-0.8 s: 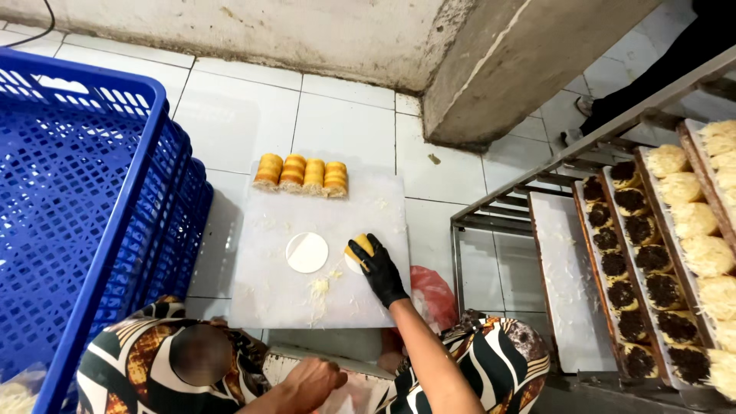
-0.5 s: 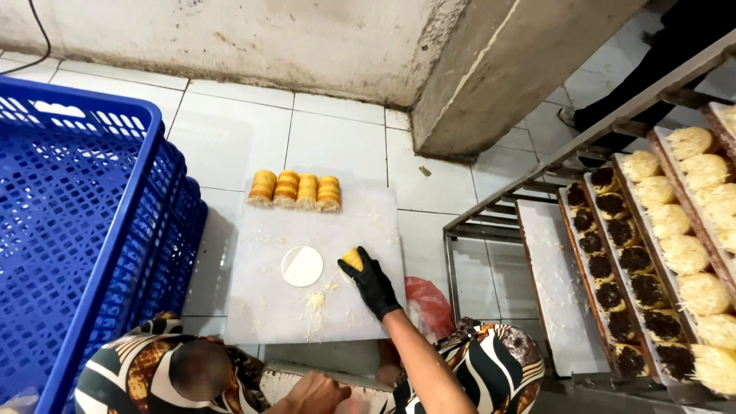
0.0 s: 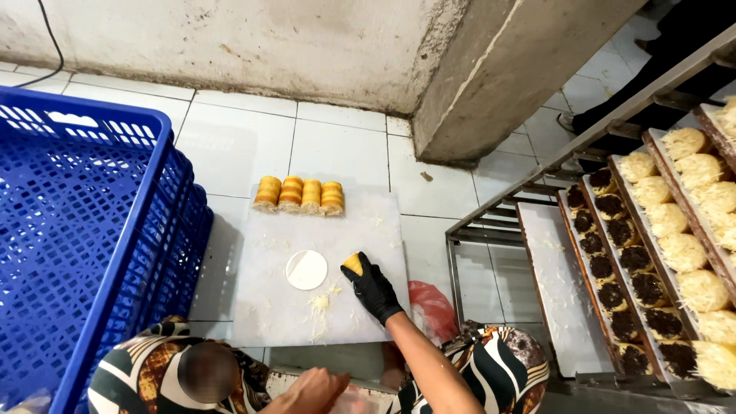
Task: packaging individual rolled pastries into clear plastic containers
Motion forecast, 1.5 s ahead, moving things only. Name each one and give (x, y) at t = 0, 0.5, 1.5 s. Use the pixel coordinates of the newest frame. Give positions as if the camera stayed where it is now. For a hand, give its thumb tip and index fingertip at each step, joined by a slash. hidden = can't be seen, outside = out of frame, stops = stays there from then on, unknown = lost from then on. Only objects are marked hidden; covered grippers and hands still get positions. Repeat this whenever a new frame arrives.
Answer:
yellow rolled pastry: (354, 265) (360, 264) (341, 288)
clear plastic wrapper: (354, 401) (338, 330) (317, 296)
left hand: (327, 391)/(334, 389) (332, 327)/(326, 336) (317, 301)/(321, 298)
right hand: (354, 280)/(355, 254) (358, 281)/(349, 268) (336, 305)/(336, 284)

